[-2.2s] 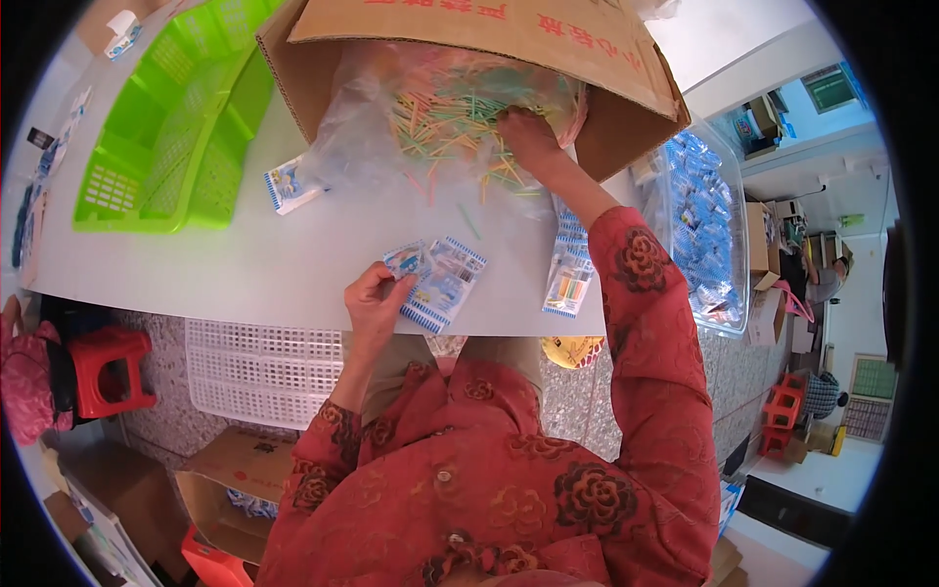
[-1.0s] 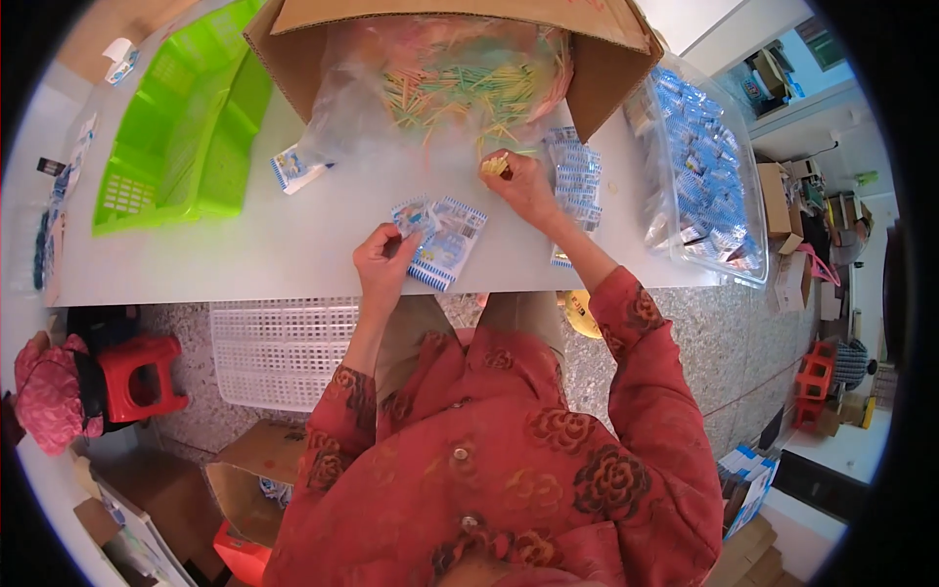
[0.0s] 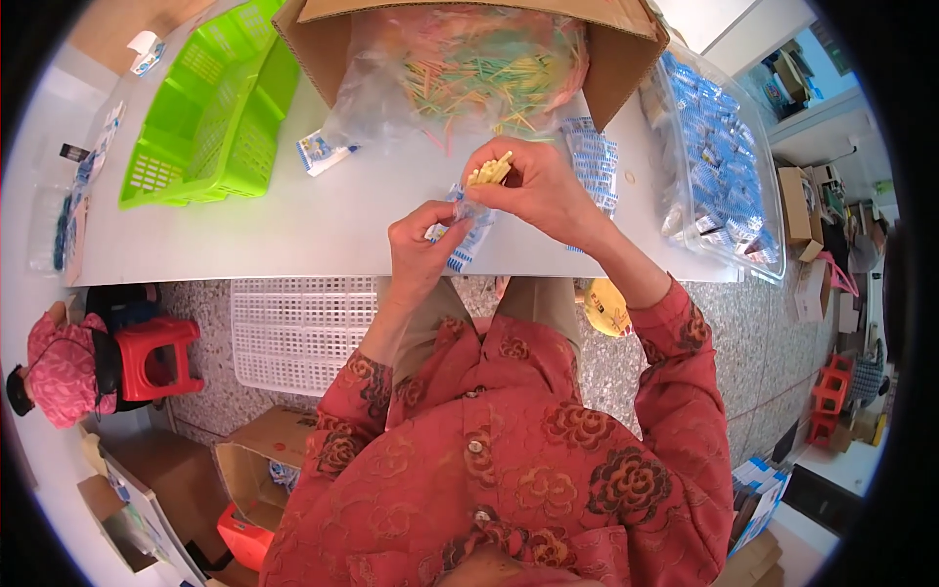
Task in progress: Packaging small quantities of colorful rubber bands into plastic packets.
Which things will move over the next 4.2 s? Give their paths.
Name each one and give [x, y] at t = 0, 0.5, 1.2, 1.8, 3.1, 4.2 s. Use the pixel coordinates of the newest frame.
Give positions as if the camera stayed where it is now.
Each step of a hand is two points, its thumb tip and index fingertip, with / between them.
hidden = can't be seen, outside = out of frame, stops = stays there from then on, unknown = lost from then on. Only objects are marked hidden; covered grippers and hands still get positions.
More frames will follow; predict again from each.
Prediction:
blue-striped plastic packet: [465, 210] [472, 187] [478, 194] [526, 239] [588, 236] [588, 236]
bunch of yellow sticks: [490, 173] [472, 172] [484, 204] [521, 255] [589, 236] [589, 236]
left hand: [463, 224]/[460, 214] [466, 213]/[467, 201] [459, 201]/[464, 188] [519, 240]/[516, 228] [439, 224]/[431, 207] [445, 223]/[436, 208]
right hand: [474, 190]/[472, 183] [478, 156]/[465, 148] [508, 170]/[502, 157] [533, 251]/[527, 227] [515, 218]/[513, 201] [530, 81]/[535, 75]

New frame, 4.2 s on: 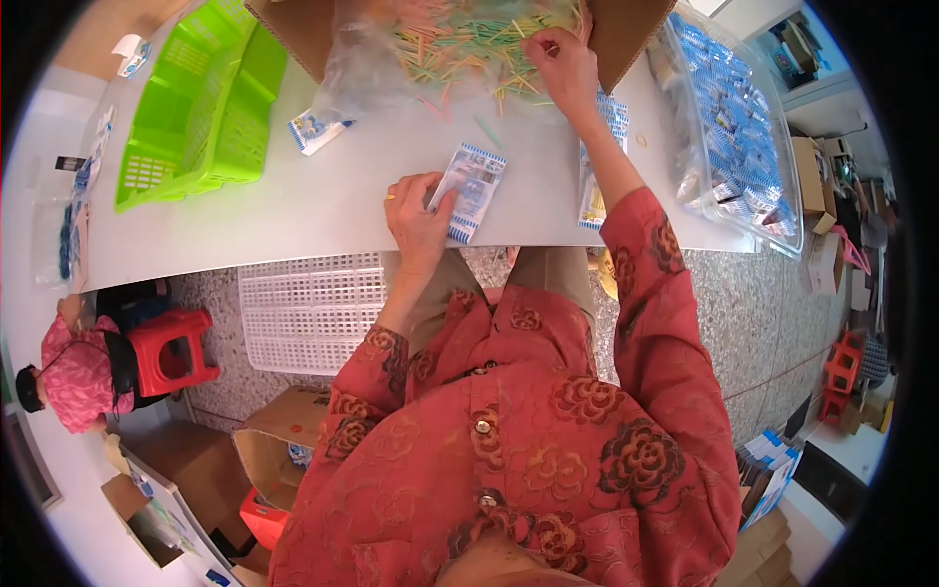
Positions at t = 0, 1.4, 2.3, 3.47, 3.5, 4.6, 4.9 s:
blue-striped plastic packet: [469, 191] [457, 189] [479, 200] [471, 188] [472, 187] [405, 184] [379, 174]
left hand: [447, 194]/[437, 180] [446, 196]/[438, 183] [471, 209]/[468, 210] [470, 215]/[462, 218] [469, 215]/[461, 218] [446, 204]/[443, 189] [410, 190]/[404, 182]
right hand: [527, 43]/[533, 37] [493, 166]/[490, 156] [496, 181]/[496, 173] [507, 209]/[497, 178] [506, 209]/[496, 178] [458, 198]/[447, 186] [506, 67]/[498, 58]

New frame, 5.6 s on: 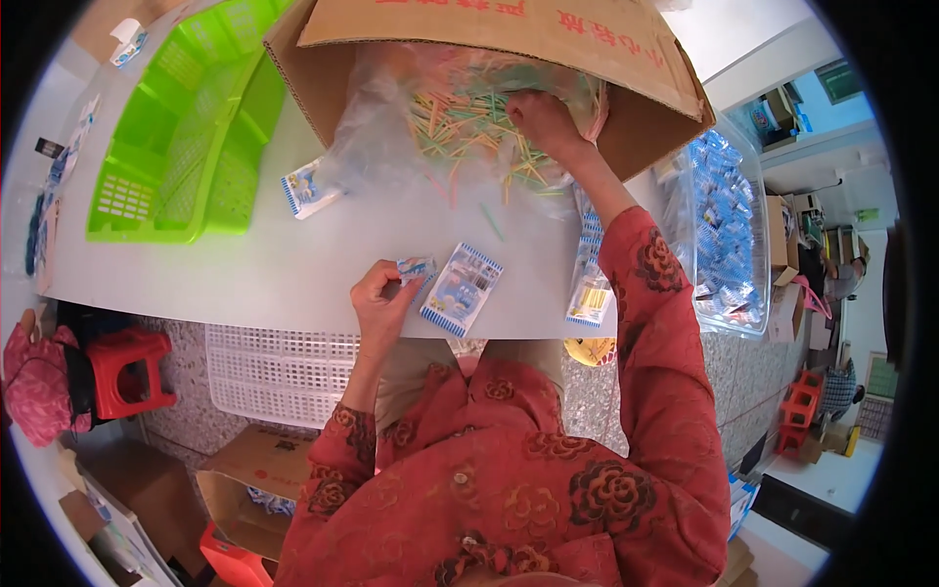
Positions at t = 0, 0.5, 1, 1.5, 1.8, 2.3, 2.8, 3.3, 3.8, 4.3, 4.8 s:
blue-striped plastic packet: [414, 270] [413, 268] [412, 270] [419, 268] [418, 263] [413, 258] [464, 283] [463, 292] [467, 293] [457, 288] [420, 280]
bunch of yellow and green sticks: hidden hidden hidden hidden hidden [526, 206] [540, 274] [523, 289] [515, 290] [464, 279] [425, 271]
left hand: [415, 278]/[412, 268] [412, 280]/[407, 273] [409, 280]/[408, 267] [418, 278]/[412, 273] [418, 274]/[413, 273] [414, 269]/[407, 268] [460, 294]/[456, 286] [469, 301]/[466, 298] [472, 302]/[469, 298] [453, 306]/[448, 299] [416, 300]/[411, 295]
right hand: [517, 113]/[516, 115] [503, 127]/[500, 126] [504, 119]/[498, 117] [498, 126]/[490, 118] [509, 124]/[499, 117] [516, 210]/[514, 205] [527, 280]/[524, 270] [513, 299]/[510, 288] [503, 307]/[496, 292] [498, 176]/[489, 161] [439, 138]/[433, 134]

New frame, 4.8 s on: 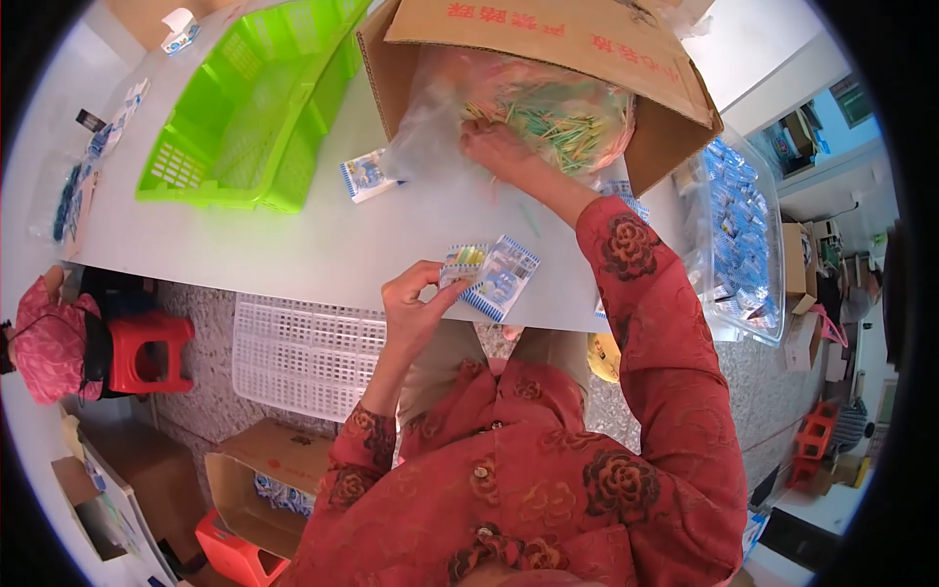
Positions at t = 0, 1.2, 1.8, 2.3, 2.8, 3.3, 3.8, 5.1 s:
blue-striped plastic packet: [464, 266] [521, 280] [534, 257] [556, 274] [611, 298] [617, 285] [625, 291] [625, 291]
blue-striped plastic packet: [502, 277] [502, 277] [502, 277] [502, 277] [502, 277] [502, 277] [502, 277] [514, 291]
bunch of yellow and green sticks: [468, 258] [520, 283] [532, 269] [550, 285] [604, 301] [611, 285] [621, 289] [621, 289]
left hand: [458, 286]/[454, 280] [510, 292]/[511, 276] [520, 270]/[523, 256] [529, 282]/[528, 272] [514, 283]/[516, 271] [473, 278]/[465, 255] [483, 279]/[474, 255] [506, 297]/[498, 299]
right hand: [482, 148]/[476, 144] [539, 256]/[531, 230] [566, 244]/[553, 226] [561, 271]/[552, 260] [607, 298]/[608, 285] [617, 282]/[630, 265] [549, 282]/[555, 257] [543, 286]/[547, 258]

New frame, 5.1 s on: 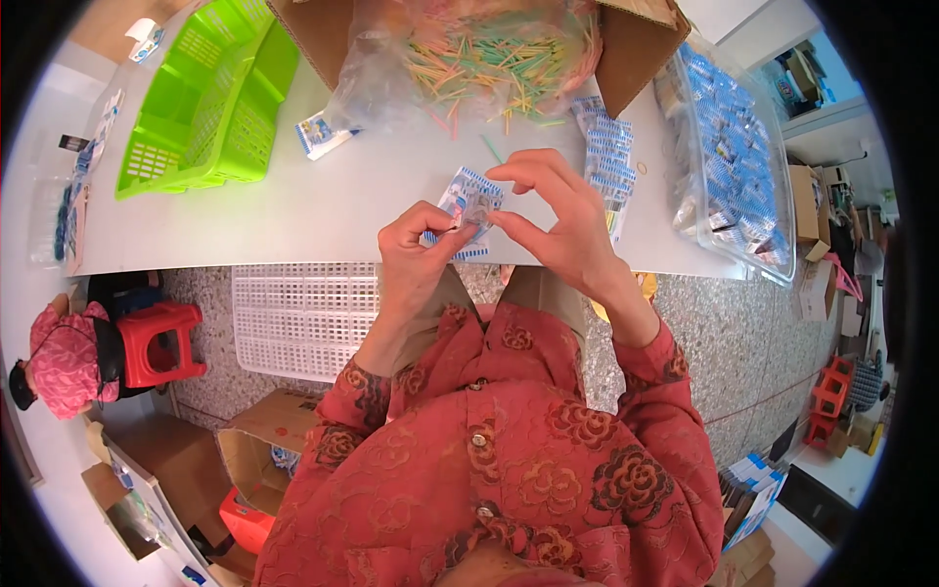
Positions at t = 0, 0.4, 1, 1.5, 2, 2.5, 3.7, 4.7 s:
blue-striped plastic packet: [468, 223] [459, 216] [475, 227] [459, 223] [446, 219] [455, 191] [448, 201] [465, 200]
left hand: [467, 232]/[457, 235] [466, 225]/[453, 231] [461, 228]/[450, 235] [462, 230]/[456, 216] [448, 215]/[444, 207] [444, 208]/[440, 206] [435, 207]/[435, 198] [454, 212]/[448, 208]
right hand: [495, 213]/[493, 182] [497, 216]/[492, 197] [490, 233]/[493, 212] [482, 227]/[485, 221] [458, 207]/[452, 193] [554, 64]/[546, 54] [471, 206]/[464, 191] [482, 200]/[476, 181]

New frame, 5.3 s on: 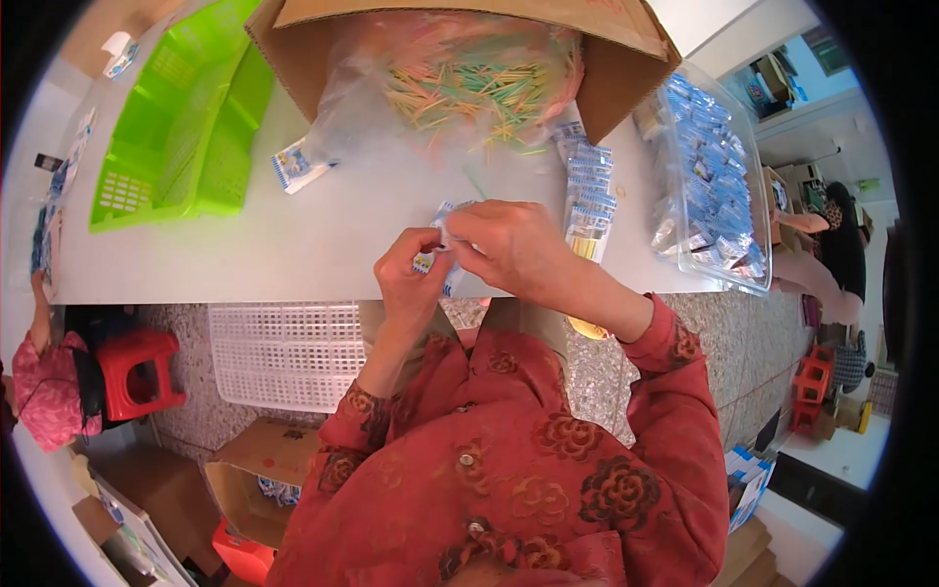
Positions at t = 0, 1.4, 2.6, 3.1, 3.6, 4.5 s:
blue-striped plastic packet: [440, 247] [453, 233] [445, 255] [447, 247] [456, 241] [460, 240]
right hand: [458, 245]/[457, 236] [477, 237]/[459, 218] [463, 260]/[465, 247] stops

